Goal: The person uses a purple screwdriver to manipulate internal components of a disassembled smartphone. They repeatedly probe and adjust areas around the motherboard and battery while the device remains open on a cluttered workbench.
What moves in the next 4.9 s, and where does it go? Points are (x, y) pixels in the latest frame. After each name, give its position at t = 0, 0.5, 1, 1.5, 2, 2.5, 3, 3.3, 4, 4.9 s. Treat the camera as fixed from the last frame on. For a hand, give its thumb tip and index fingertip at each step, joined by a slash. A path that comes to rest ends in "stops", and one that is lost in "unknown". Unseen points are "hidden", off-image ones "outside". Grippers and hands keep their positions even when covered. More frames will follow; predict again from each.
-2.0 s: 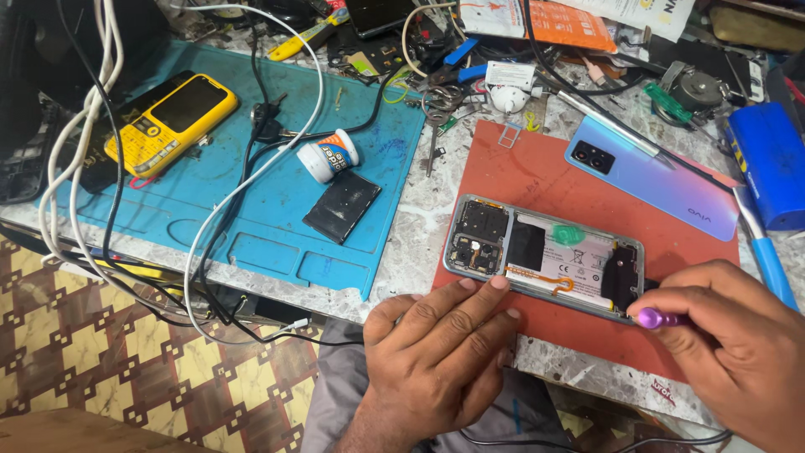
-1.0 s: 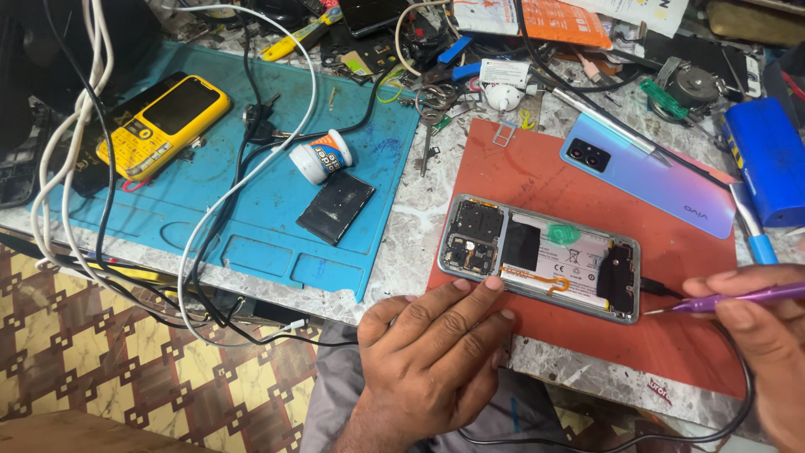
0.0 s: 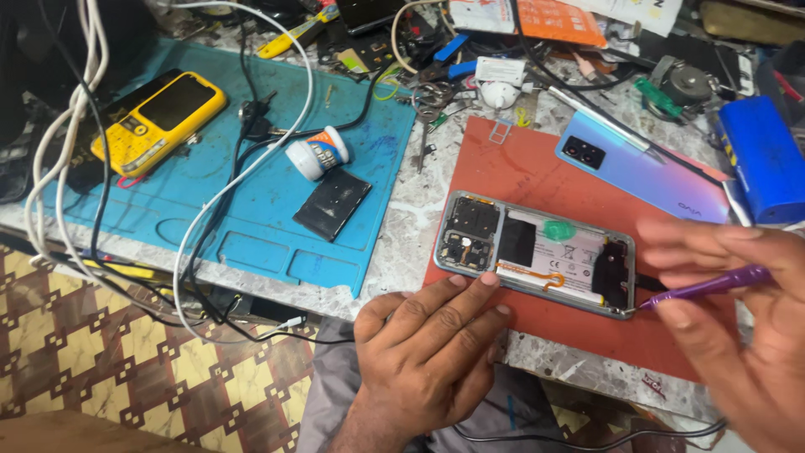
purple screwdriver: (702, 288) (714, 284) (696, 283) (712, 283) (702, 282) (522, 229) (391, 225) (368, 244) (465, 219) (624, 304)
right hand: (661, 304)/(694, 261) (654, 287)/(722, 218) (661, 298)/(718, 222) (655, 285)/(722, 221) (670, 301)/(742, 223) (555, 259)/(519, 213) (389, 239)/(389, 227) (385, 247)/(393, 234) (482, 235)/(475, 220) (653, 314)/(621, 285)

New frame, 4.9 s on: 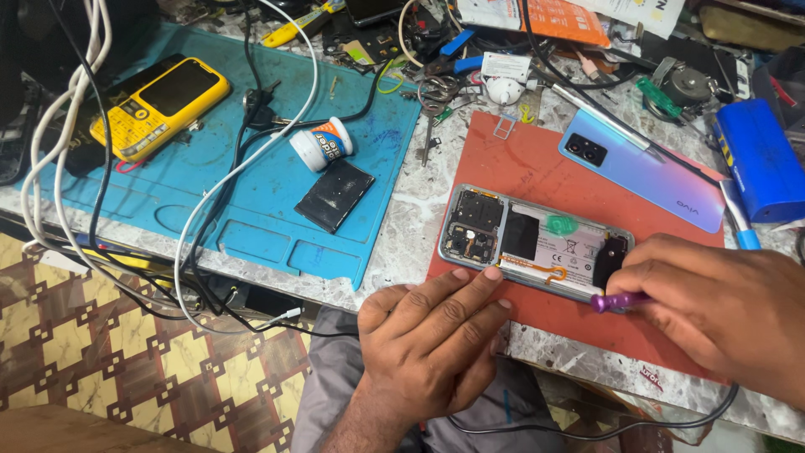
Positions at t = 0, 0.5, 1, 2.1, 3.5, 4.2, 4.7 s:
purple screwdriver: (619, 302) (666, 306) (651, 350) (645, 351) (630, 321) (694, 167) (697, 207)
opened smartphone with exposed battery: (537, 247) (537, 247) (537, 247) (537, 247) (538, 237) (536, 213) (537, 214)
left hand: (490, 333)/(502, 304) (488, 333)/(500, 305) (488, 334)/(501, 306) (484, 332)/(499, 304) (507, 279)/(500, 184) (509, 259)/(482, 164) (503, 257)/(476, 167)
right hand: (647, 312)/(617, 283) (643, 309)/(636, 285) (623, 328)/(620, 297) (623, 329)/(620, 303) (630, 316)/(613, 284) (677, 190)/(655, 179) (666, 223)/(751, 136)

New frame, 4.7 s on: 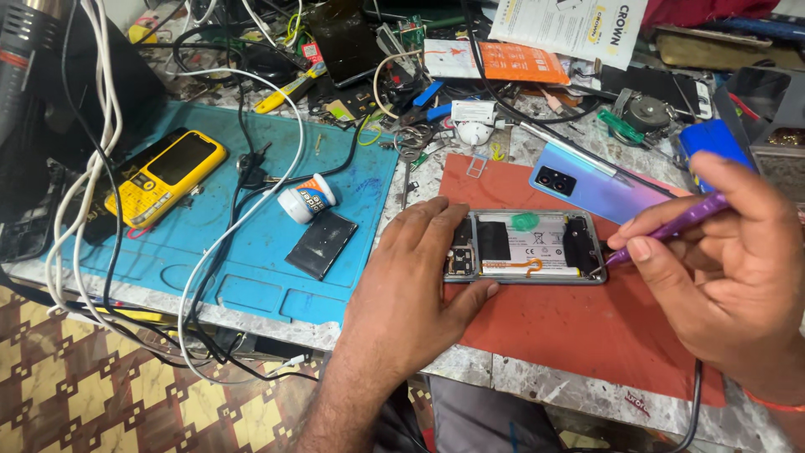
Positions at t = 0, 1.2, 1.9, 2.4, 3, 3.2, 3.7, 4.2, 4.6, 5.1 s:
purple screwdriver: (669, 228) (658, 234) (635, 234) (660, 231) (649, 227) (639, 230) (646, 229) (639, 229) (634, 204) hidden
opened smartphone with exposed battery: (513, 247) (511, 246) (515, 245) (514, 244) (513, 245) (514, 246) (514, 245) (515, 245) (527, 254) (530, 256)
left hand: (491, 288)/(456, 205) (491, 288)/(457, 209) (491, 286)/(459, 209) (493, 288)/(463, 213) (491, 289)/(461, 212) (492, 288)/(459, 212) (493, 288)/(460, 212) (493, 288)/(461, 214) (495, 296)/(483, 226) (505, 298)/(486, 230)
right hand: (644, 245)/(707, 158) (620, 255)/(675, 178) (615, 257)/(648, 193) (617, 243)/(681, 175) (604, 252)/(666, 176) (616, 254)/(656, 182) (617, 251)/(668, 175) (617, 252)/(656, 170) (615, 219)/(658, 111) (714, 214)/(712, 182)

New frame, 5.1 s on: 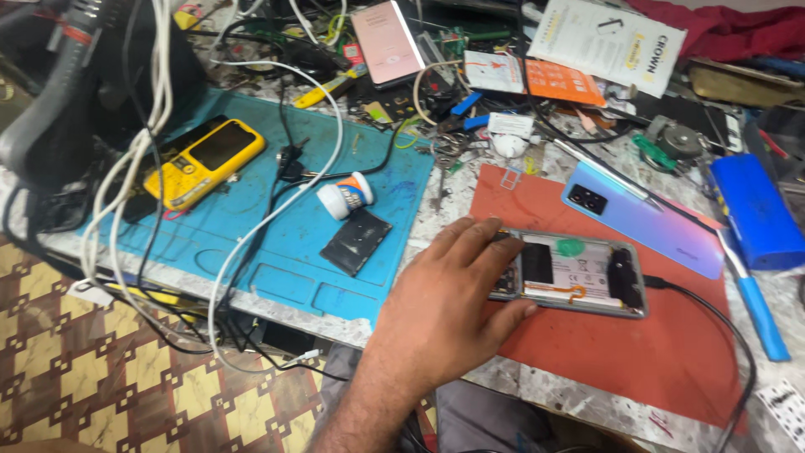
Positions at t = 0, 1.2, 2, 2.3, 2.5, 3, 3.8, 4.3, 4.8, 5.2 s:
purple screwdriver: hidden (696, 187) (443, 176) (446, 167) (450, 176) (457, 170) (420, 71) (462, 168) (436, 183) (453, 177)
right hand: (743, 245)/(743, 214) (606, 200)/(610, 186) (448, 190)/(458, 183) (447, 186)/(464, 180) (450, 192)/(461, 181) (451, 186)/(463, 189) (445, 79)/(413, 58) (450, 184)/(452, 177) (438, 210)/(448, 194) (446, 201)/(447, 194)

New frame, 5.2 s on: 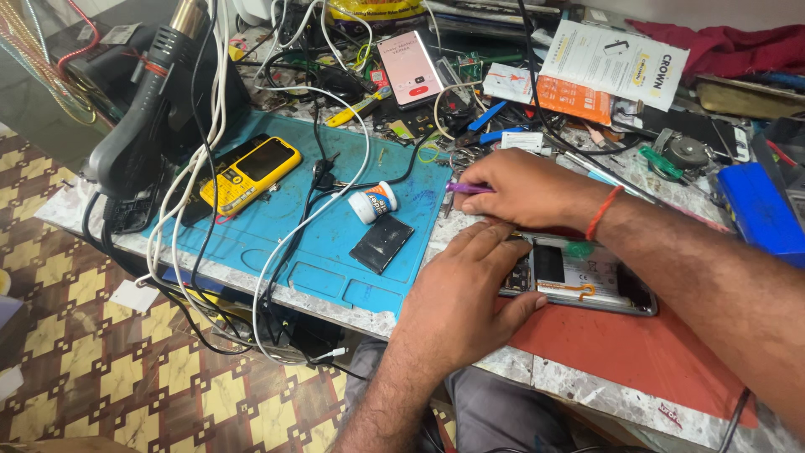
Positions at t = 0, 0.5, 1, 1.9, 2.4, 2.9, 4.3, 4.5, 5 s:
purple screwdriver: (470, 189) (466, 198) (666, 209) (664, 253) (668, 262) (646, 267) (715, 219) stops
right hand: (464, 211)/(465, 204) (462, 220)/(466, 206) (637, 224)/(626, 223) (633, 260)/(629, 253) (642, 269)/(640, 255) (644, 276)/(629, 253) (698, 231)/(747, 165) stops

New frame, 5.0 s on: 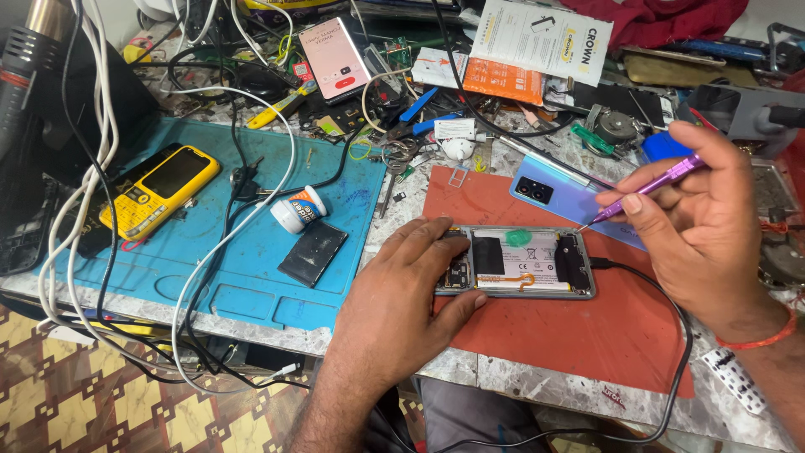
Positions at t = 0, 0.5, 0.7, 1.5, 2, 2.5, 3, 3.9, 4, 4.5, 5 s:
purple screwdriver: (644, 191) (608, 190) (618, 179) (603, 185) (608, 183) (603, 183) (604, 185) (600, 191) (595, 191) (604, 189) (606, 185)
right hand: (634, 204)/(673, 135) (594, 208)/(614, 141) (583, 197)/(618, 127) (577, 201)/(596, 130) (583, 199)/(621, 135) (577, 201)/(603, 127) (579, 199)/(606, 120) (575, 204)/(603, 133) (579, 203)/(599, 134) (582, 203)/(609, 129) (584, 201)/(607, 124)

